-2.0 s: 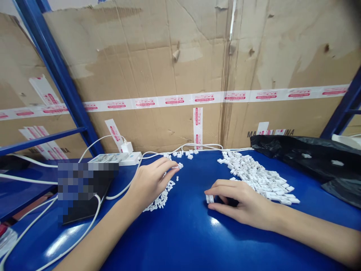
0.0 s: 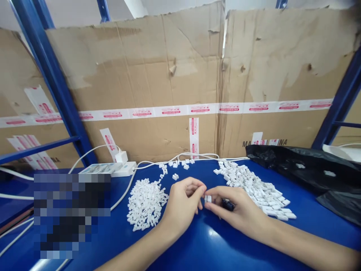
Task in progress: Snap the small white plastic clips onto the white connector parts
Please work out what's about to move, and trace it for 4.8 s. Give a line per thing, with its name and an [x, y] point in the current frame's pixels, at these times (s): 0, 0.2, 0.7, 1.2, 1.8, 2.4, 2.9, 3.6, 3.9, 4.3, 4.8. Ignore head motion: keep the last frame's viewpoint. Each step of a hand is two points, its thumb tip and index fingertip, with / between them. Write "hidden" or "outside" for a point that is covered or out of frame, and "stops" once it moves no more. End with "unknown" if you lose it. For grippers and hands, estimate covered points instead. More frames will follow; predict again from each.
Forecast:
white connector block: [208, 199] [207, 195] [208, 195] [209, 194] [209, 195] [208, 197] [208, 198] [203, 191] [223, 213] [214, 211] [215, 214]
left hand: [207, 188]/[206, 191] [206, 183]/[204, 185] [205, 188]/[202, 192] [211, 196]/[204, 193] [211, 198]/[204, 194] [209, 197]/[205, 195] [211, 202]/[205, 198] [210, 196]/[206, 194] [220, 217]/[224, 219] [210, 215]/[211, 218] [215, 221]/[215, 216]
right hand: [205, 205]/[203, 205] [207, 200]/[204, 194] [207, 201]/[206, 196] [208, 199]/[206, 194] [208, 200]/[205, 196] [208, 202]/[205, 199] [207, 203]/[204, 200] [211, 198]/[204, 188] [214, 199]/[208, 201] [205, 189]/[198, 193] [175, 192]/[167, 196]

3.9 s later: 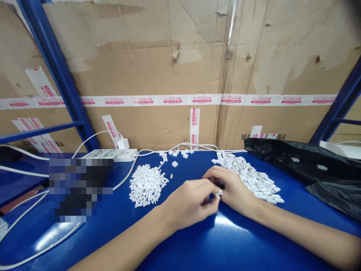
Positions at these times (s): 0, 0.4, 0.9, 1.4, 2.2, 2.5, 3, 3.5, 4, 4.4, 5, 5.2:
white connector block: [219, 193] [210, 192] [211, 196] [209, 193] [200, 175] [198, 173] [200, 173] [198, 171] [197, 173] stops
small white plastic clip: [171, 176] [171, 176] [170, 176] [193, 173] [204, 173] [201, 173] hidden hidden hidden hidden hidden hidden
left hand: [215, 197]/[219, 199] [207, 196]/[207, 198] [210, 201]/[211, 197] [207, 199]/[208, 197] [206, 178]/[202, 178] [203, 176]/[200, 176] [206, 177]/[202, 175] [205, 176]/[202, 173] [205, 176]/[201, 174] [207, 177]/[201, 174] [206, 178]/[200, 175] [206, 179]/[200, 178]
right hand: [211, 182]/[205, 184] [203, 173]/[197, 175] [175, 176]/[167, 179] [195, 174]/[193, 176] [204, 175]/[201, 172] [202, 177]/[197, 173] [206, 171]/[203, 174] [205, 173]/[199, 174] [203, 174]/[199, 178] [205, 173]/[199, 178] [204, 174]/[199, 179] [202, 175]/[199, 178]

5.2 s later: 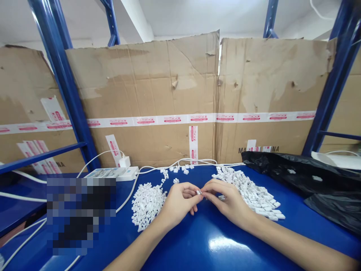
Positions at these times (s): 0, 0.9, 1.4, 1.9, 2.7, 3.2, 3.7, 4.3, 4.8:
white connector block: [199, 193] [196, 194] [205, 183] [177, 177] [177, 177] [185, 166] [186, 168] [176, 163] [175, 165]
white connector block with clips: [176, 181] [176, 181] [176, 181] [176, 183] [176, 180] [185, 173] [186, 173] hidden hidden
left hand: [208, 197]/[202, 195] [199, 203]/[200, 198] [209, 202]/[203, 209] [214, 224]/[201, 228] [214, 226]/[201, 228] [214, 225]/[201, 227] stops
right hand: [204, 193]/[201, 196] [204, 199]/[191, 194] [206, 185]/[204, 184] [175, 179]/[176, 179] [178, 181]/[181, 183] [184, 168]/[190, 170] [184, 172]/[188, 171] [174, 169]/[177, 167] [172, 172]/[175, 170]

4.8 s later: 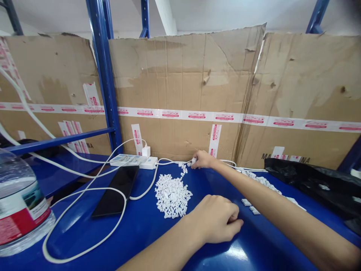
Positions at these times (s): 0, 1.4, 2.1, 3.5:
left hand: [240, 223]/[227, 223] [240, 225]/[227, 224] [240, 225]/[228, 225] [214, 185]/[211, 188]
right hand: [191, 166]/[193, 165] [196, 163]/[198, 161] [193, 163]/[195, 162] [243, 191]/[244, 194]

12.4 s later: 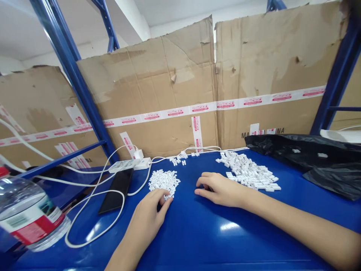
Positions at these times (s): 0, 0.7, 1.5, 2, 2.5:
white connector block: hidden [192, 197] [191, 206] [192, 207] [201, 185]
small white plastic clip: hidden hidden [169, 198] [168, 194] [198, 171]
left hand: [170, 197]/[170, 198] [166, 198]/[169, 198] [168, 200]/[169, 201] [168, 195]/[169, 195] [198, 168]/[200, 166]
right hand: [196, 193]/[198, 193] [193, 205]/[185, 193] [191, 216]/[190, 210] [192, 218]/[189, 210] [201, 190]/[204, 188]

